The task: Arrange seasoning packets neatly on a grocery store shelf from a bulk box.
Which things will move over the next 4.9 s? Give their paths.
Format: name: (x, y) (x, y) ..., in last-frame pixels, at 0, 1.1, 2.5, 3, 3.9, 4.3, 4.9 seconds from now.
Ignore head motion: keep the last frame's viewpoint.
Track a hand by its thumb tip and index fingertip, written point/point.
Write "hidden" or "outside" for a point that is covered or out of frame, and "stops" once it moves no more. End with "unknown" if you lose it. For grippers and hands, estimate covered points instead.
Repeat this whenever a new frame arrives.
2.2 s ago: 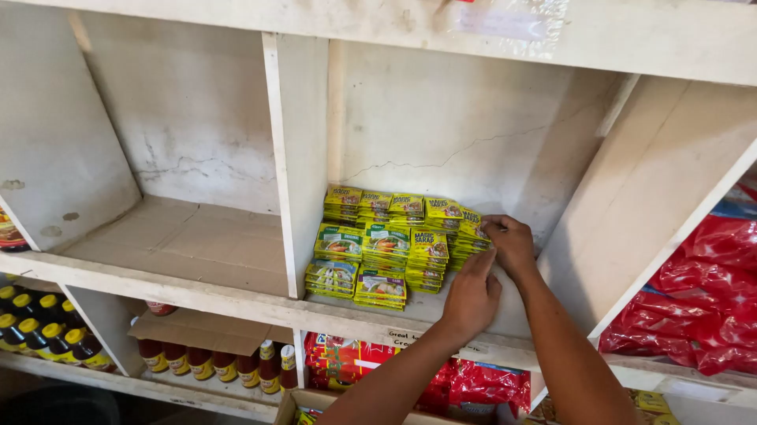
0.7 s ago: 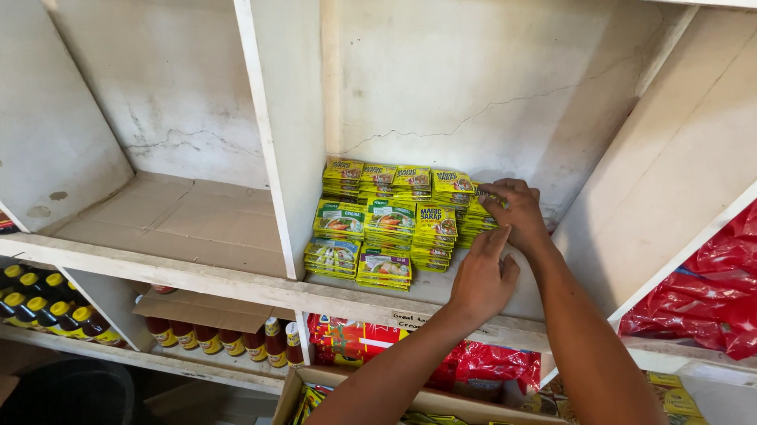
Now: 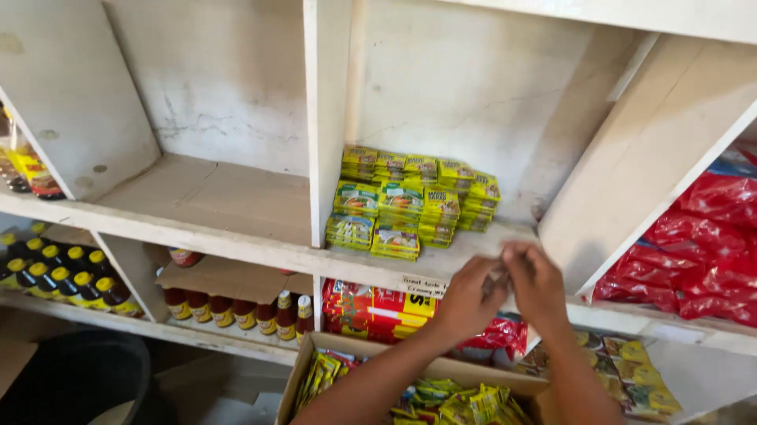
yellow Magic Sarap seasoning packet: hidden outside (450, 409) (438, 405) (493, 293) (498, 206) (483, 191)
left hand: (503, 285)/(505, 263) outside/(416, 408) (426, 390)/(438, 424) (441, 417)/(442, 411) (481, 311)/(478, 302) (485, 223)/(488, 211) (492, 242)/(494, 215)
right hand: (509, 254)/(505, 249) outside (458, 397)/(464, 418) (451, 402)/(450, 407) (510, 297)/(508, 289) (511, 207)/(508, 202) (494, 191)/(493, 186)

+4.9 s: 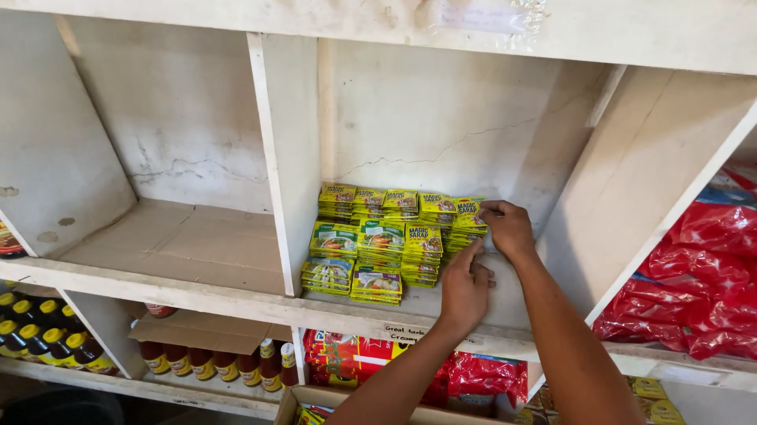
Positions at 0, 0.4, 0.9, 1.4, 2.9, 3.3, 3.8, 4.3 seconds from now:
left hand: (481, 270)/(482, 240) (481, 266)/(483, 239) (491, 273)/(495, 245) outside outside outside outside outside
right hand: (482, 212)/(482, 207) (476, 213)/(477, 208) (498, 202)/(498, 198) (446, 402)/(440, 396) outside outside outside outside

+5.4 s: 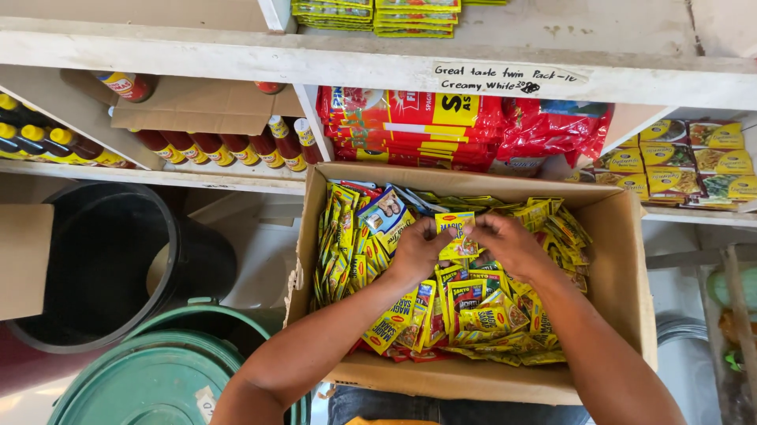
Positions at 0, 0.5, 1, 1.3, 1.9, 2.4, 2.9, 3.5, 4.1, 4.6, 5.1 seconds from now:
yellow Magic Sarap seasoning packet: (457, 235) (456, 226) (459, 215) (471, 202) outside outside outside outside outside outside outside
left hand: (453, 230)/(448, 239) (449, 227)/(452, 225) (446, 222)/(445, 218) (455, 216)/(458, 204) (567, 22)/outside outside outside outside outside outside (501, 185)/(499, 173)
right hand: (467, 231)/(464, 234) (472, 226)/(472, 218) (479, 221)/(475, 213) (491, 213)/(488, 202) outside outside outside outside outside outside (496, 198)/(490, 199)

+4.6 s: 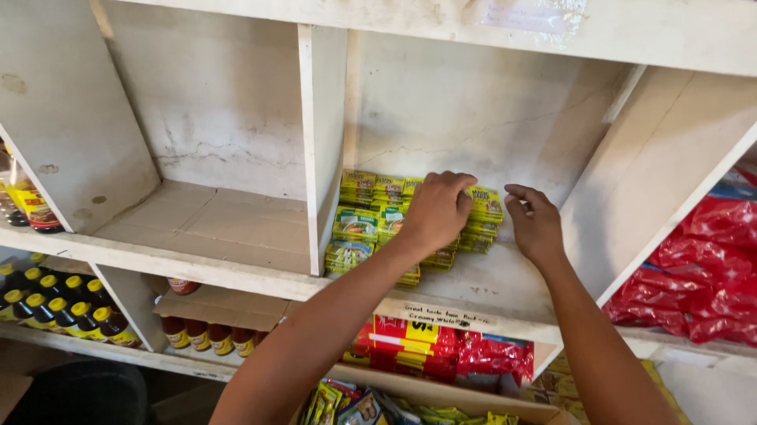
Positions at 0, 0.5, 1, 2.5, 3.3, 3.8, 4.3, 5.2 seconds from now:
yellow Magic Sarap seasoning packet: hidden hidden outside outside outside outside (466, 379) (488, 191)
left hand: (463, 198)/(472, 183) (455, 384)/(455, 374) outside outside outside outside (449, 397)/(448, 385) (479, 209)/(487, 199)
right hand: (508, 200)/(505, 190) (458, 397)/(454, 399) outside outside outside (465, 424)/(462, 418) (485, 385)/(481, 371) (505, 190)/(501, 187)

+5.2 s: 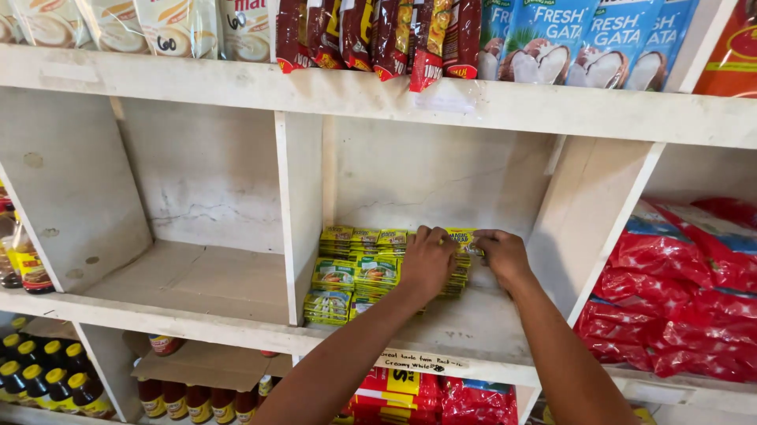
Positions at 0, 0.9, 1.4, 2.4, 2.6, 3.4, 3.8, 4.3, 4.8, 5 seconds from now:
left hand: (449, 258)/(455, 249) (435, 235)/(440, 219) (424, 230)/(431, 214) outside outside outside outside outside outside outside
right hand: (476, 240)/(472, 237) (465, 239)/(469, 238) (460, 242)/(461, 236) outside outside outside outside outside outside outside

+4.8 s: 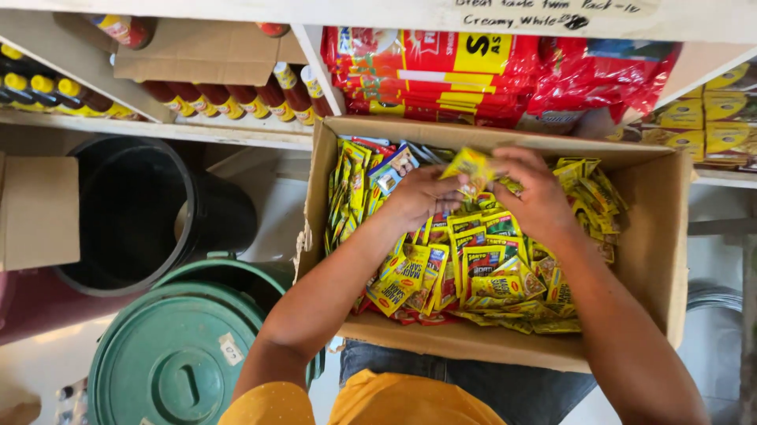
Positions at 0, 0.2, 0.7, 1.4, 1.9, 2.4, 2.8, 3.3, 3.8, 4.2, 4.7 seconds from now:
yellow Magic Sarap seasoning packet: (472, 170) (474, 178) (479, 188) (561, 100) outside outside outside outside outside outside outside
left hand: (462, 177)/(464, 177) (468, 191)/(466, 190) (466, 190)/(463, 197) (542, 104)/(532, 95) outside (603, 0)/outside outside (608, 1)/(558, 3) outside/(561, 2) (613, 7)/(570, 2) (442, 177)/(439, 164)
right hand: (490, 188)/(490, 167) (487, 177)/(479, 175) (496, 180)/(487, 186) (590, 96)/(579, 97) outside outside outside outside outside outside (461, 189)/(457, 181)

